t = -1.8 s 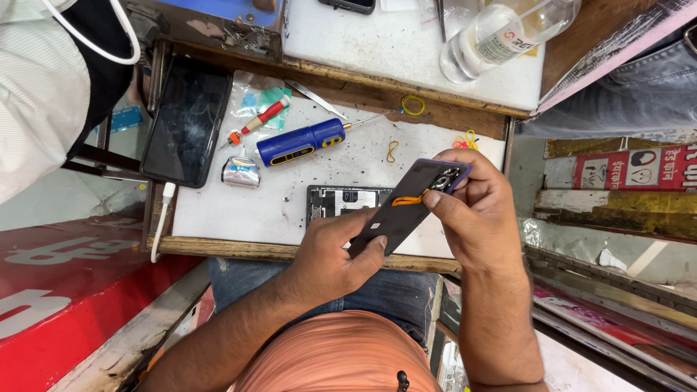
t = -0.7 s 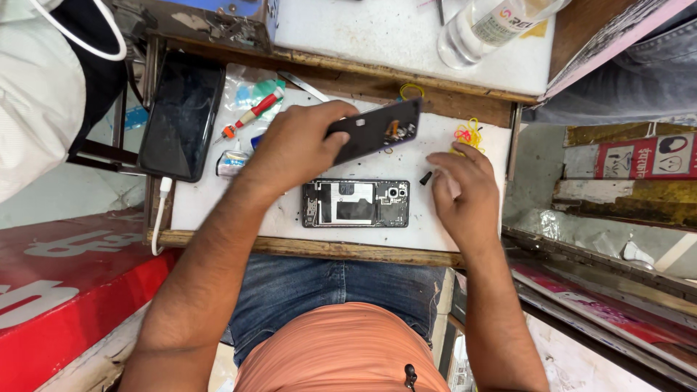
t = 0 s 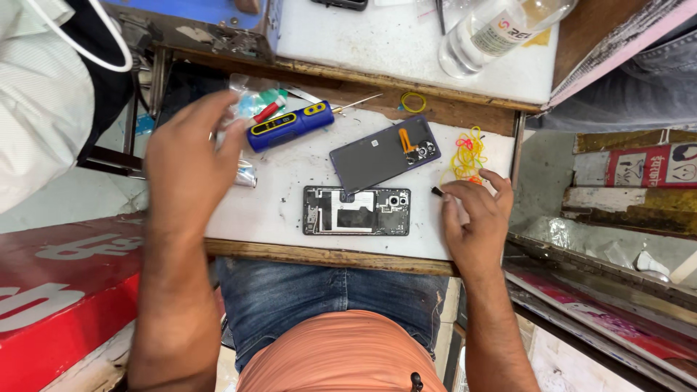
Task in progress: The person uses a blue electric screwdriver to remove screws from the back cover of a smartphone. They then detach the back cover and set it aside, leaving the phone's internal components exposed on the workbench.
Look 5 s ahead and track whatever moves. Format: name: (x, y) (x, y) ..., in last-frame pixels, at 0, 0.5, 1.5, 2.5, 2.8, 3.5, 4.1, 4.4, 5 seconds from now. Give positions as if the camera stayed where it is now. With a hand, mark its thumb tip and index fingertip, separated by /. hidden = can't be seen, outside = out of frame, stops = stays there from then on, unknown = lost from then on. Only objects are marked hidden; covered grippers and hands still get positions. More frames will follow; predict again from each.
small crumpled silver tube: (246, 173) (247, 182) (377, 264) (371, 281) (370, 281) (376, 283) (369, 280) (366, 271) (385, 259)
left hand: (245, 123)/(232, 94) (268, 187)/(242, 153) (378, 273)/(368, 258) (360, 275)/(368, 264) (368, 281)/(371, 265) (373, 280)/(377, 271) (354, 283)/(360, 271) (353, 279)/(357, 264) (376, 268)/(374, 259)
right hand: (448, 198)/(445, 189) (390, 188)/(382, 171) (384, 264)/(382, 252) (374, 272)/(378, 278) (381, 271)/(382, 278) (385, 268)/(382, 278) (362, 283)/(380, 282) (361, 278)/(378, 278) (379, 260)/(382, 248)

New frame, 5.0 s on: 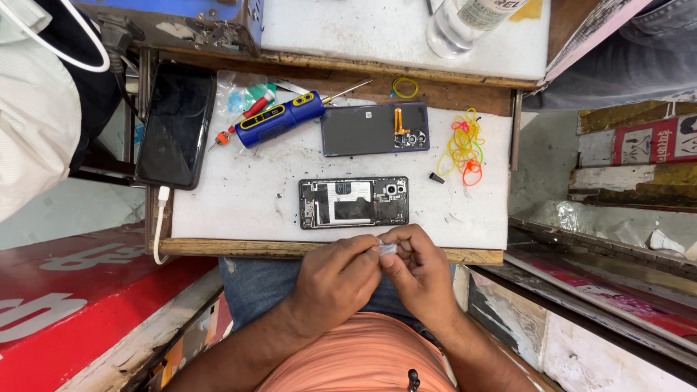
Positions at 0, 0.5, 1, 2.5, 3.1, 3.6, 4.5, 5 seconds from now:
blue electric screwdriver: (280, 119) (294, 109) (274, 204) (338, 268) (338, 194) (341, 200) stops
small crumpled silver tube: (387, 249) (373, 255) (385, 261) (547, 249) (400, 261) (402, 262) hidden hidden
left hand: (378, 259)/(374, 250) (301, 135)/(286, 92) (281, 206)/(284, 168) (341, 253)/(370, 232) (342, 207)/(334, 176) (337, 216)/(343, 180) (341, 215)/(342, 178) (343, 215)/(343, 178)
right hand: (381, 252)/(384, 239) (378, 253)/(370, 245) (393, 241)/(381, 250) (574, 225)/(557, 238) (378, 258)/(384, 212) (376, 260)/(383, 214) (378, 258)/(384, 214) (409, 214)/(406, 184)

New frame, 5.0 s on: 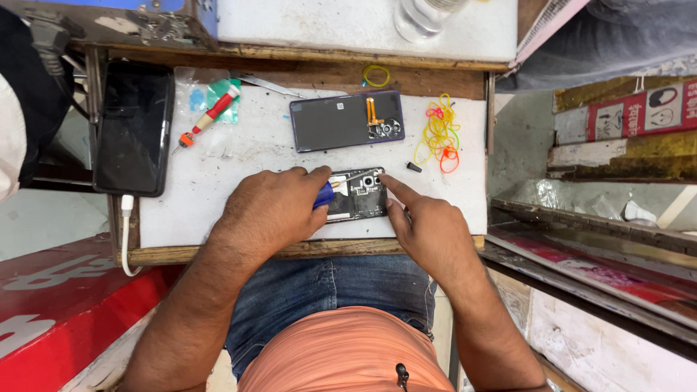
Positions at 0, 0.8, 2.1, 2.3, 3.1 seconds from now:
blue electric screwdriver: (322, 195) (326, 192) (282, 300) (256, 286) (270, 291)
left hand: (323, 210)/(320, 173) (326, 210)/(320, 178) (294, 312)/(298, 268) (269, 296)/(262, 251) (285, 292)/(265, 268)
right hand: (389, 205)/(385, 174) (391, 204)/(387, 173) (432, 278)/(430, 270) (396, 294)/(399, 282) (354, 239)/(351, 197)

